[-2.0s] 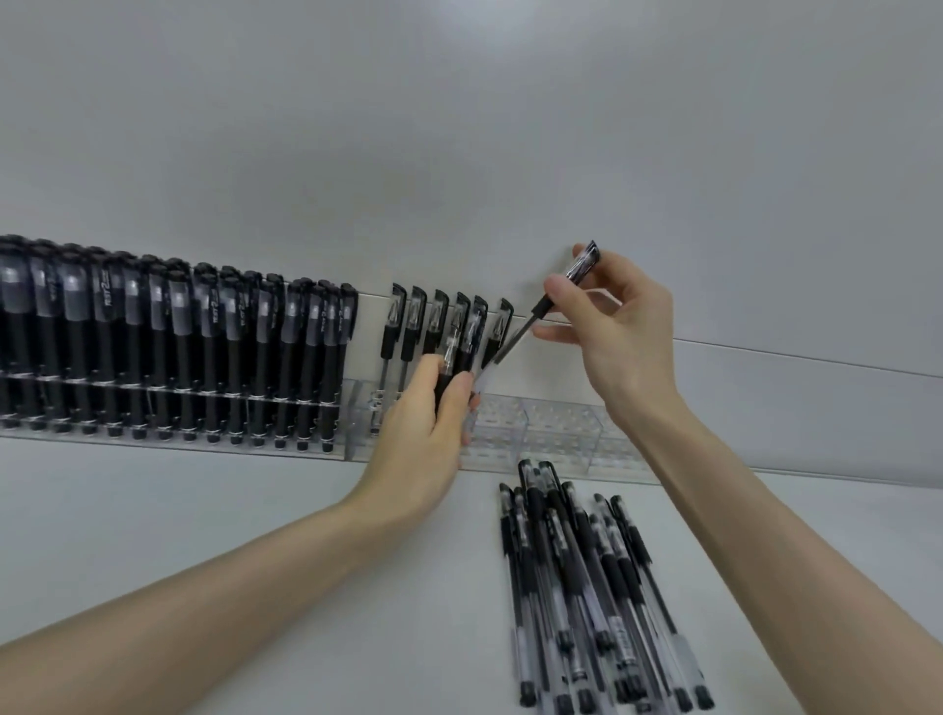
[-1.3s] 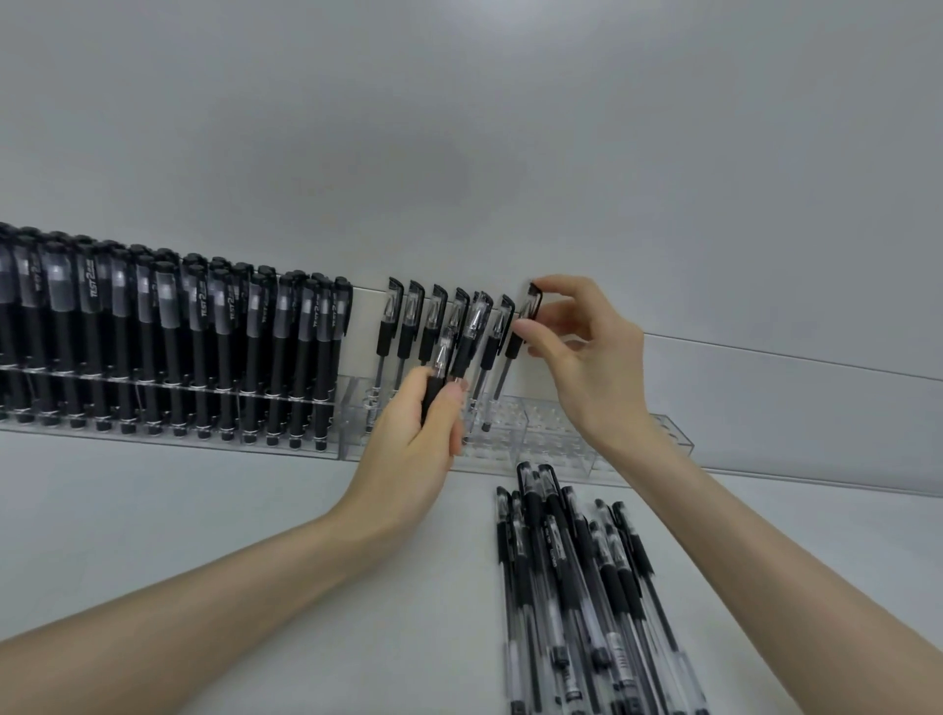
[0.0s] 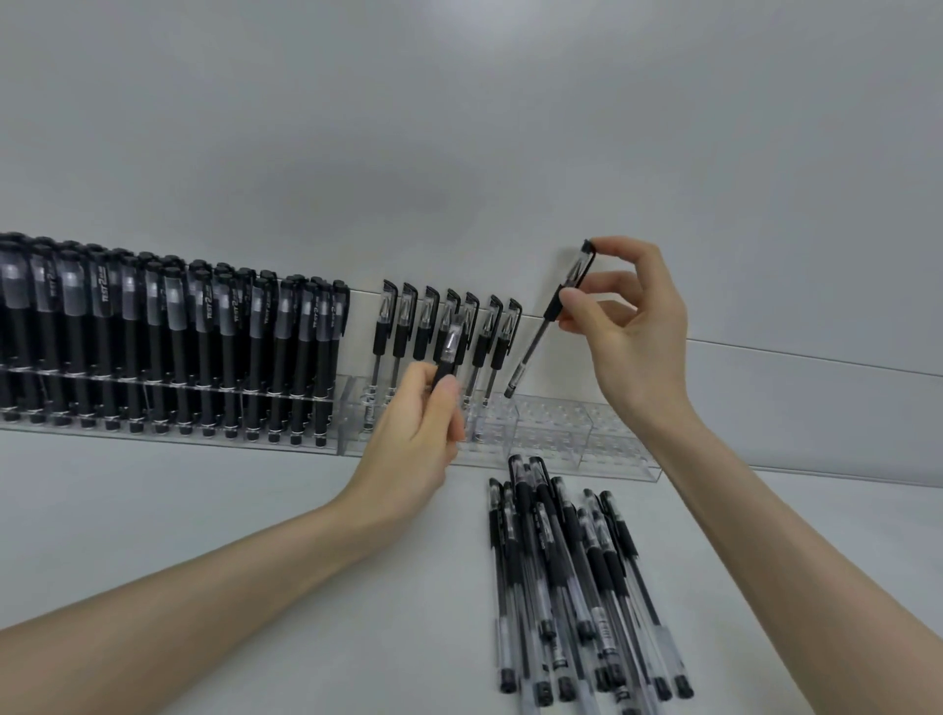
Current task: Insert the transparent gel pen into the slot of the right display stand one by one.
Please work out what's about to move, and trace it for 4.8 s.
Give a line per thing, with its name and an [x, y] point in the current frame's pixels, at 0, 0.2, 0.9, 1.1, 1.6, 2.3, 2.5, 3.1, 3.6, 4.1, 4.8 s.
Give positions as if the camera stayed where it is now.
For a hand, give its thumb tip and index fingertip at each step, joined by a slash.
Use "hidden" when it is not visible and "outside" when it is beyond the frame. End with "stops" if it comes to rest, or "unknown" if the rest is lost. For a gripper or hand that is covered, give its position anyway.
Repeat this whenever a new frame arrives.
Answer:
clear gel pen with black cap: [550, 318] [532, 332] [515, 360] [511, 371] stops
clear gel pen with black cap: [441, 386] [451, 381] [461, 382] [466, 390] [495, 399] [547, 342] [535, 364] [532, 373] stops
clear gel pen with black cap: hidden hidden hidden hidden hidden hidden hidden hidden hidden [496, 555] [586, 422]
clear gel pen with black cap: hidden hidden hidden hidden hidden hidden hidden hidden hidden [480, 603] [542, 495]
left hand: [453, 376]/[457, 397] [454, 376]/[470, 389] [458, 381]/[473, 386] [464, 390]/[477, 396] [493, 419]/[501, 410] [489, 453]/[486, 424] [491, 452]/[486, 427] [521, 429]/[507, 400] [580, 559]/[507, 499] [539, 555]/[515, 559] [609, 441]/[605, 461]
right hand: [568, 291]/[589, 247] [547, 307]/[561, 264] [534, 326]/[532, 293] [524, 339]/[524, 304] [517, 361]/[526, 315] [555, 314]/[576, 271] [545, 334]/[549, 296] [554, 355]/[557, 318] [565, 508]/[546, 479] [570, 512]/[549, 485] [625, 380]/[626, 361]

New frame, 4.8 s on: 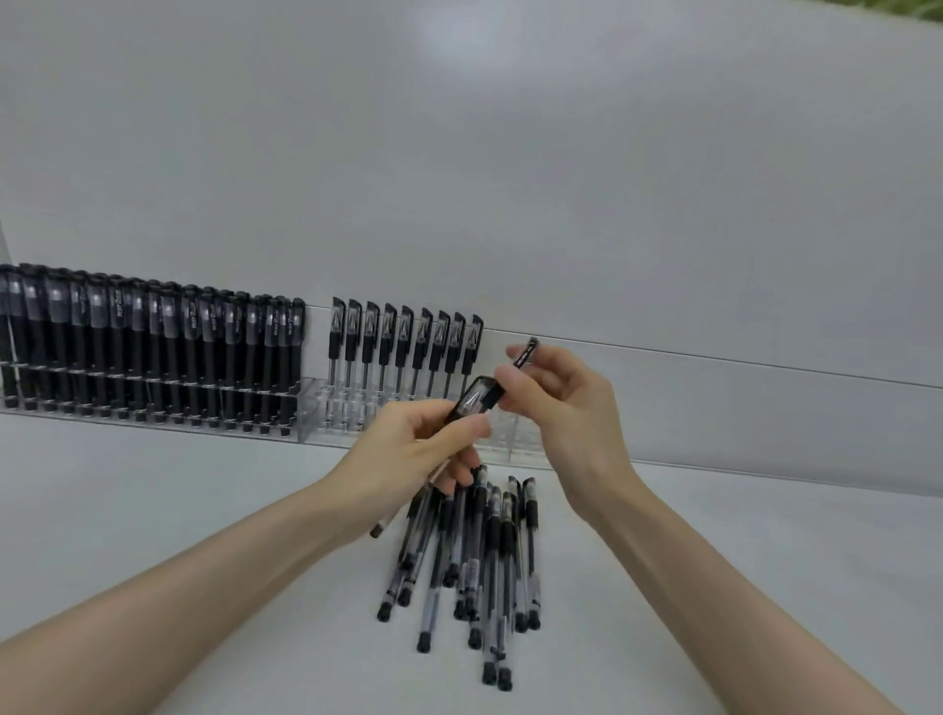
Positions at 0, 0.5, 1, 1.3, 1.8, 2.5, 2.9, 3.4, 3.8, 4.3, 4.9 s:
clear gel pen with black cap: [480, 405] [507, 334] [483, 356] [480, 376] stops
clear gel pen with black cap: [430, 460] [410, 381] [409, 374] [412, 377] [440, 393] [497, 333] [496, 341] [490, 363] [488, 368] [488, 380] [488, 380]
left hand: [485, 416]/[489, 436] [434, 372]/[435, 405] [433, 372]/[446, 389] [430, 374]/[444, 391] [456, 399]/[472, 402] [455, 442]/[470, 408] [456, 443]/[466, 400] [458, 439]/[467, 399] [456, 439]/[467, 400] [453, 402]/[457, 404] [457, 506]/[421, 476]
right hand: [498, 367]/[504, 353] [524, 306]/[540, 270] [496, 326]/[493, 295] [498, 344]/[487, 318] [476, 363]/[480, 341] [514, 306]/[532, 277] [512, 310]/[521, 280] [503, 336]/[506, 306] [503, 341]/[502, 313] [502, 377]/[502, 361] [457, 466]/[456, 455]

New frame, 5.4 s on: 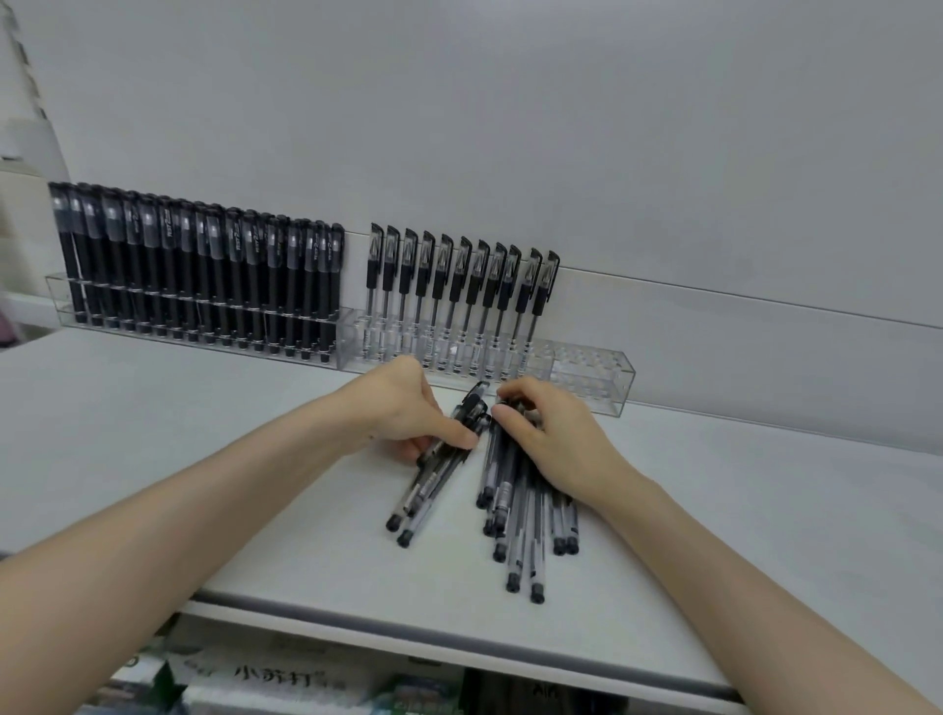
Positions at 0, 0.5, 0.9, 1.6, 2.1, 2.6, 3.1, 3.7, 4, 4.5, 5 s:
clear gel pen with black cap: [449, 435] [443, 396] [522, 348] [592, 264] [560, 299] [557, 304] [552, 318] stops
clear gel pen with black cap: [436, 463] [436, 451] [491, 426] [480, 335] [488, 330] [487, 321] [487, 323] [521, 340] [561, 313] [588, 287] [572, 310]
left hand: [480, 438]/[445, 440] [462, 400]/[454, 416] [518, 372]/[520, 374] [471, 325]/[487, 342] [478, 324]/[493, 337] [478, 319]/[491, 328] [478, 320]/[491, 329] [514, 357]/[512, 345] [514, 354]/[518, 337] [506, 371]/[515, 333] [506, 371]/[515, 334]
right hand: [493, 401]/[494, 392] [499, 382]/[497, 376] [523, 348]/[540, 330] [616, 223]/[639, 193] [570, 257]/[577, 233] [568, 266]/[571, 240] [571, 276]/[565, 257] [543, 312]/[563, 276] [581, 280]/[607, 239] [602, 260]/[614, 220] [586, 282]/[587, 247]

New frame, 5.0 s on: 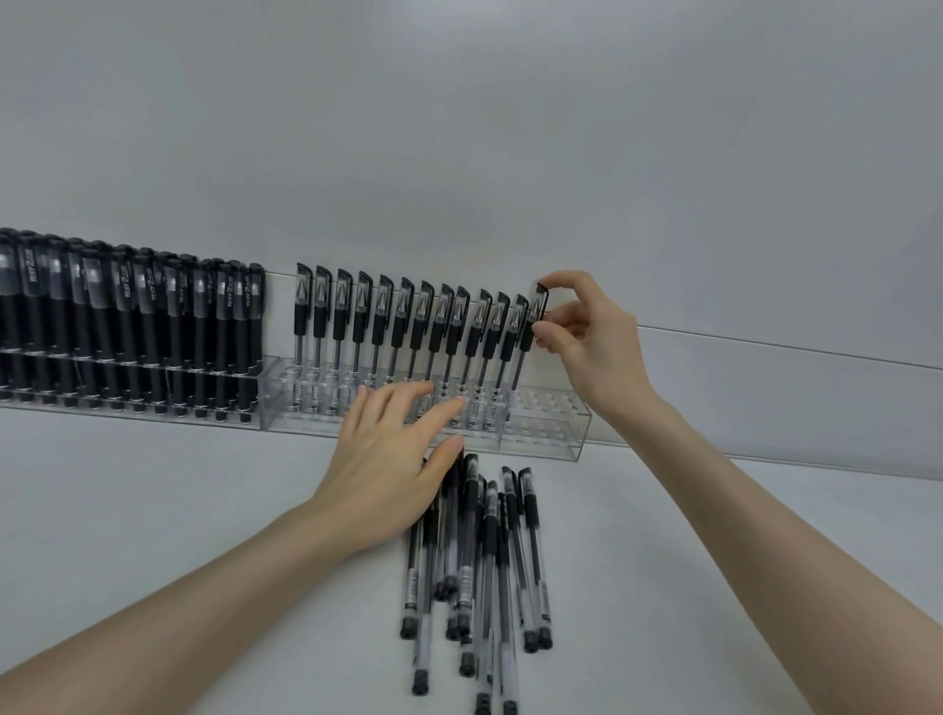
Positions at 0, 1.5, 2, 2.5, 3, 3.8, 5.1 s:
clear gel pen with black cap: hidden [400, 467] [506, 342] [565, 333] [556, 336] hidden [541, 366]
clear gel pen with black cap: hidden [386, 476] [468, 399] [466, 345] [458, 351] [497, 373] [558, 363]
clear gel pen with black cap: hidden [342, 526] [447, 436] [422, 411] [424, 411] [447, 421] [467, 378]
left hand: [459, 429]/[465, 381] [410, 482]/[408, 503] [508, 391]/[522, 412] [464, 357]/[473, 380] [464, 354]/[461, 397] [499, 384]/[502, 390] [469, 365]/[493, 373]
right hand: [537, 323]/[537, 287] [466, 481]/[460, 460] [512, 359]/[519, 325] [581, 301]/[617, 261] [565, 306]/[578, 271] [519, 342]/[528, 314] [574, 329]/[575, 303]

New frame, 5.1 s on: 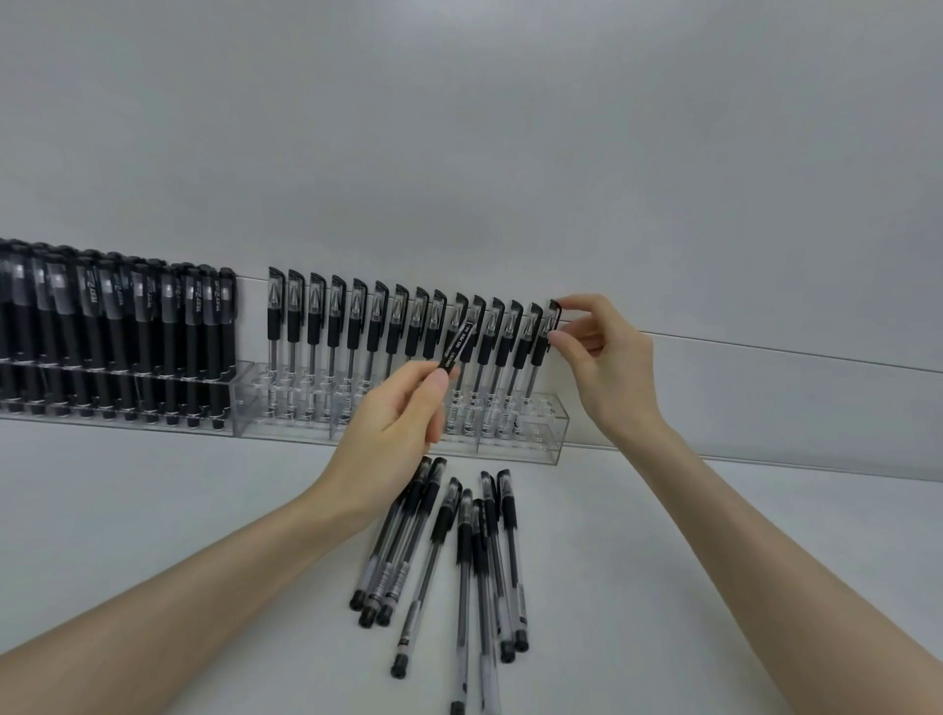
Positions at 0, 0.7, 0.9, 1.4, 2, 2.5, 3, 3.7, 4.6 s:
clear gel pen with black cap: [438, 382] [473, 398] [482, 399] [578, 323] [557, 359] [552, 368] stops
clear gel pen with black cap: hidden hidden hidden hidden hidden hidden hidden [423, 541] [327, 362]
clear gel pen with black cap: hidden hidden hidden hidden hidden hidden hidden [411, 532] [304, 391]
clear gel pen with black cap: hidden hidden hidden hidden hidden hidden hidden [395, 530] [283, 390]
left hand: [439, 369]/[465, 377] [477, 415]/[483, 413] [484, 417]/[489, 414] [466, 437]/[467, 390] [462, 426]/[468, 389] [464, 417]/[467, 388] [471, 428]/[466, 387] [448, 531]/[398, 497] [314, 395]/[334, 427]
right hand: [550, 331]/[551, 306] [503, 357]/[513, 332] [496, 362]/[519, 322] [591, 292]/[611, 255] [570, 328]/[576, 297] [572, 340]/[565, 306] [564, 345]/[561, 302] [460, 480]/[464, 457] [333, 339]/[351, 314]

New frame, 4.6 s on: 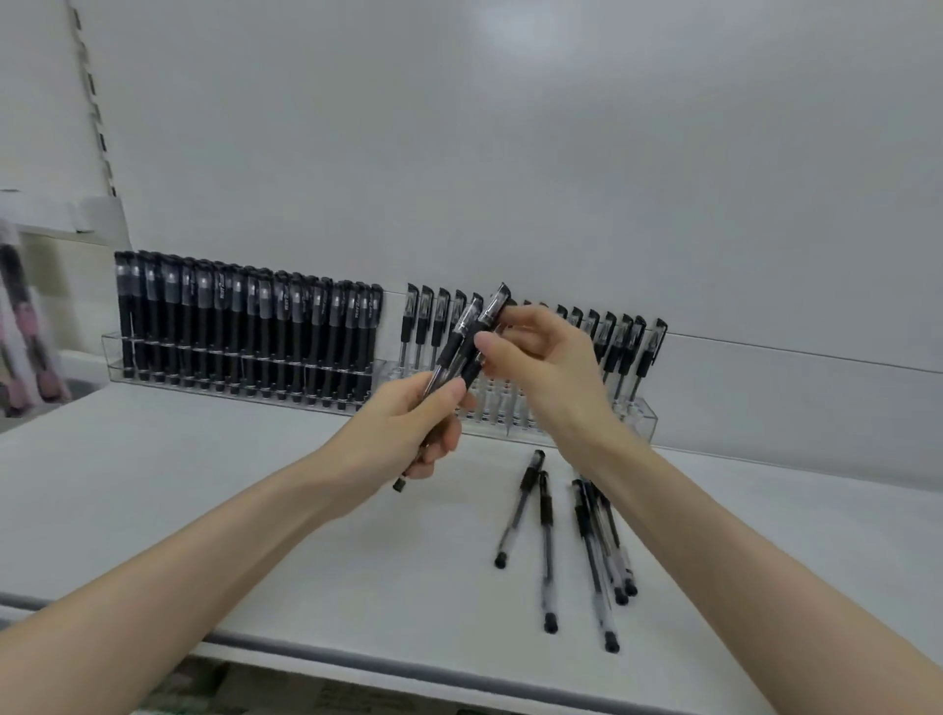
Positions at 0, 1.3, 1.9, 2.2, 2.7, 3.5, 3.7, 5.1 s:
clear gel pen with black cap: [467, 355] [409, 305] [398, 331] [402, 333] [398, 344] [383, 341] stops
clear gel pen with black cap: [454, 376] [341, 329] [345, 333] [346, 333] [345, 334] [373, 344] [406, 316] [415, 332]
clear gel pen with black cap: [439, 374] [326, 338] [332, 341] [331, 342] [330, 344] [350, 356] stops
left hand: [462, 379]/[474, 405] [339, 341]/[324, 372] [340, 342]/[340, 369] [340, 342]/[342, 369] [340, 344]/[344, 370] [364, 364]/[358, 390] [355, 352]/[361, 385] [349, 351]/[362, 378]
right hand: [478, 337]/[487, 318] [406, 269]/[421, 241] [400, 294]/[407, 268] [413, 297]/[411, 272] [404, 307]/[405, 284] [386, 314]/[403, 279] [422, 293]/[435, 253] [434, 302]/[427, 275]

